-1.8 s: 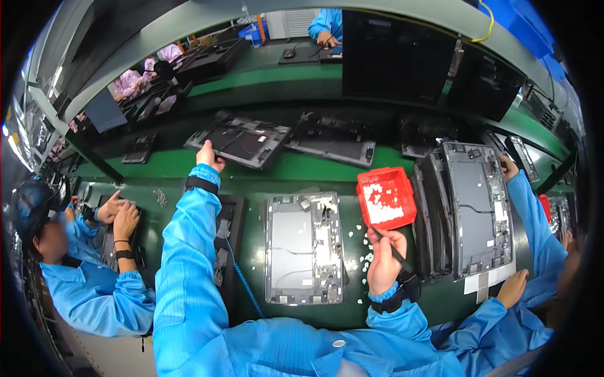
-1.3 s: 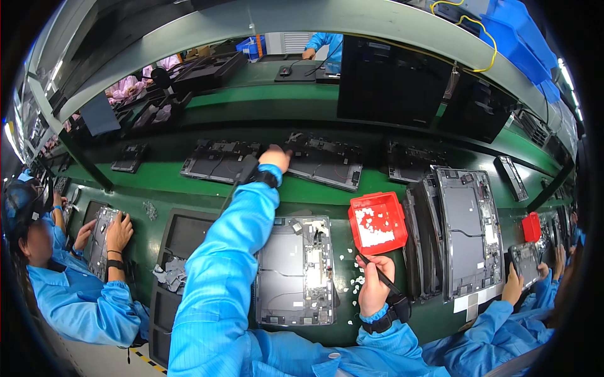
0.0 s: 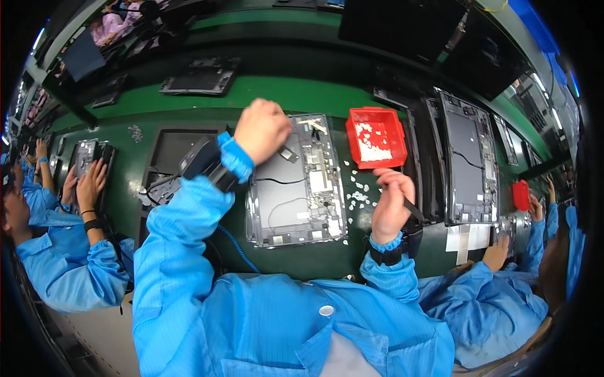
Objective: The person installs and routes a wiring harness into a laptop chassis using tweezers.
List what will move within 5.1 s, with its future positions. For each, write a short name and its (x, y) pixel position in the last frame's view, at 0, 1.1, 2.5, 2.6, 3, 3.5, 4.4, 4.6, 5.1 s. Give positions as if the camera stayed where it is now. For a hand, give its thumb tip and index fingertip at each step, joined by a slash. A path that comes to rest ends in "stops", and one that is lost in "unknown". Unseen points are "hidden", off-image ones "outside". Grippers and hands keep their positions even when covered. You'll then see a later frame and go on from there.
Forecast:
black tweezers: (408, 205) (382, 154) (353, 229) (352, 229) (351, 231) (369, 223) (352, 223) (356, 225) (361, 215)
left hand: (288, 133)/(285, 130) (328, 212)/(326, 207) (310, 228)/(319, 220) (310, 229)/(320, 221) (305, 230)/(320, 221) (308, 230)/(322, 215) (310, 229)/(323, 216) (239, 168)/(244, 158) (194, 159)/(188, 156)
right hand: (391, 181)/(386, 177) (376, 154)/(377, 152) (335, 225)/(349, 224) (335, 226)/(349, 224) (336, 226)/(349, 225) (351, 221)/(362, 218) (338, 222)/(348, 213) (342, 224)/(352, 215) (343, 215)/(351, 206)

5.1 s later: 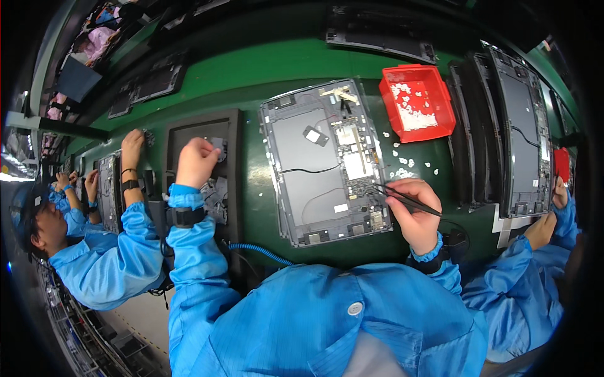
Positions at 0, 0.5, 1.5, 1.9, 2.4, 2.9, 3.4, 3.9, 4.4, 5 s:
black tweezers: (408, 200) (387, 145) (397, 145) (399, 144) (399, 142) (389, 155) (380, 160) (380, 155) (402, 157) (408, 155)
small gray cover plate: (216, 151) (312, 106) (331, 99) (335, 97) (336, 97) (335, 98) (338, 108) (344, 105) (334, 98) (349, 91)
left hand: (215, 150)/(207, 148) (303, 106)/(307, 94) (334, 97)/(333, 97) (340, 101)/(336, 94) (341, 103)/(337, 96) (335, 105)/(330, 92) (346, 124)/(341, 101) (349, 126)/(345, 95) (278, 151)/(259, 124) (281, 111)/(273, 108)
right hand: (388, 200)/(397, 190) (369, 142)/(380, 136) (376, 142)/(384, 137) (377, 136)/(385, 135) (379, 135)/(386, 135) (370, 141)/(382, 144) (364, 143)/(378, 146) (365, 141)/(378, 145) (378, 145)/(388, 141) (392, 146)/(396, 142)

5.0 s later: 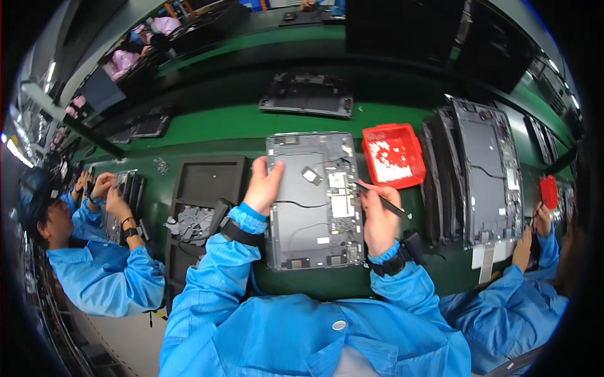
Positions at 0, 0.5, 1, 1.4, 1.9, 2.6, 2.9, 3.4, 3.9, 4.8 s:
black tweezers: (383, 201) (408, 205) (401, 209) (396, 206) (398, 208) (423, 209) (396, 218) (364, 248) (400, 185) (379, 246)
gray laptop chassis: (313, 200) (323, 86) (397, 90) (382, 94) stops
gray laptop chassis: (307, 96) (307, 96) (307, 96) (297, 95) (284, 94) (313, 204) stops
left hand: (280, 161)/(274, 158) (285, 84)/(292, 80) (373, 90)/(377, 103) (267, 90)/(253, 90) (241, 79)/(234, 92) (293, 148)/(287, 143) (338, 229)/(347, 222) (340, 233)/(344, 230) (339, 234)/(342, 229) (335, 239)/(339, 234)
right hand: (369, 193)/(373, 190) (403, 195)/(409, 190) (393, 197)/(399, 193) (389, 196)/(394, 192) (389, 196)/(393, 192) (418, 198)/(422, 191) (381, 213)/(380, 212) (351, 237)/(356, 235) (390, 188)/(392, 183) (359, 248)/(372, 242)

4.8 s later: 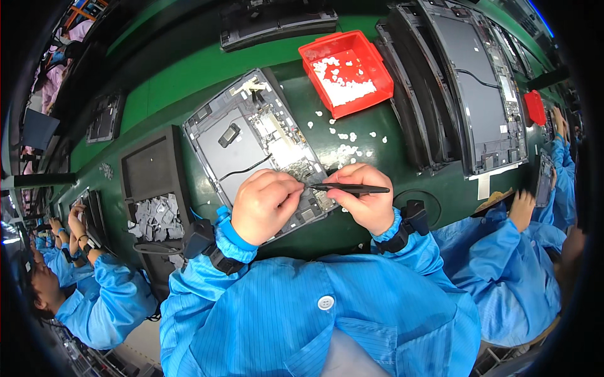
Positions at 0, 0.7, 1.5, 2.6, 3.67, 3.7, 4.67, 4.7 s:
black tweezers: (351, 188) (349, 197) (369, 182) (386, 139) (348, 167) (348, 163) (314, 126) (316, 124)
small gray cover plate: hidden hidden hidden hidden (141, 169) (149, 156) (243, 87) (243, 87)
left hand: (295, 192)/(298, 186) (297, 206)/(305, 194) (297, 203)/(310, 189) (199, 188)/(203, 172) (133, 171)/(136, 171) (144, 159)/(145, 158) (250, 95)/(238, 82) (250, 95)/(238, 82)
right hand: (328, 195)/(341, 185) (324, 198)/(339, 190) (343, 180)/(354, 177) (369, 136)/(370, 136) (327, 172)/(329, 159) (326, 166)/(329, 153) (294, 127)/(302, 119) (296, 125)/(304, 117)

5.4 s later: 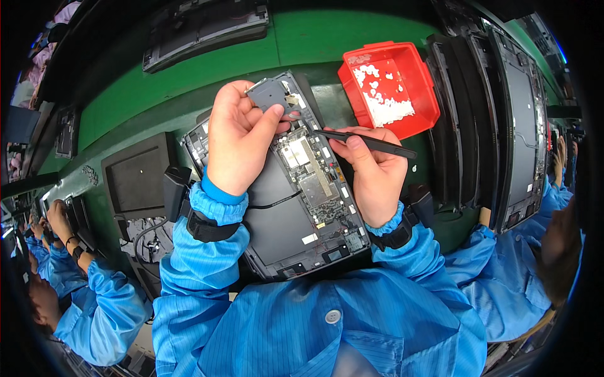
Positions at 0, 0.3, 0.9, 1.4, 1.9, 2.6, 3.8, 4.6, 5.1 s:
black tweezers: (366, 142) (364, 144) (364, 148) (364, 149) (347, 168) (385, 166) (431, 184) (437, 199) (433, 200)
gray laptop chassis: (278, 181) (278, 181) (278, 181) (278, 181) (278, 181) (278, 181) outside (239, 10) (239, 10)
gray laptop chassis: hidden hidden hidden hidden hidden (438, 10) (438, 10) (425, 4) outside
small gray cover plate: (268, 95) (269, 95) (276, 101) (274, 102) (279, 117) (279, 93) hidden hidden hidden
left hand: (276, 108)/(265, 85) (278, 107)/(265, 86) (285, 114)/(264, 95) (282, 113)/(261, 94) (286, 122)/(279, 108) (223, 159)/(190, 124) (264, 18)/(258, 9) (370, 3)/(366, 5) outside/(354, 2)
right hand: (347, 138)/(352, 133) (344, 138)/(348, 133) (340, 140)/(349, 142) (339, 140)/(348, 146) (325, 155)/(341, 156) (364, 159)/(368, 143) (422, 163)/(416, 148) (431, 183)/(432, 167) (427, 180)/(429, 163)

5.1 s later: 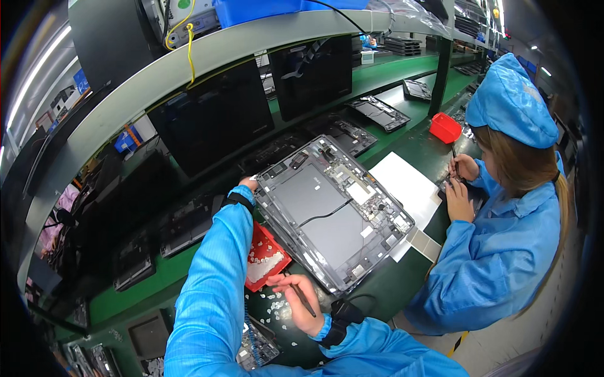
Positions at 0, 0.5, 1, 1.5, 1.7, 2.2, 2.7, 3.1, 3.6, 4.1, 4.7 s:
black tweezers: (302, 298) (313, 296) (326, 294) (297, 300) (282, 309) (271, 328) (272, 318) (288, 294) (286, 325) (286, 332) (285, 341)
gray laptop chassis: (274, 156) (280, 158) (186, 270) (231, 322) (217, 322) stops
left hand: (258, 177)/(258, 180) (246, 163)/(247, 165) (136, 269)/(138, 252) (191, 300)/(192, 286) (242, 316)/(244, 309) (257, 336)/(256, 331) (257, 332)/(254, 328) (259, 332)/(257, 328) (255, 340)/(254, 334) (260, 343)/(258, 337) (261, 351)/(259, 339)
right hand: (286, 290)/(279, 281) (298, 283)/(294, 276) (311, 280)/(307, 271) (277, 296)/(269, 297) (270, 312)/(270, 309) (269, 330)/(264, 327) (267, 322)/(267, 316) (274, 297)/(279, 294) (274, 334)/(277, 325) (272, 336)/(278, 331) (271, 339)/(273, 336)

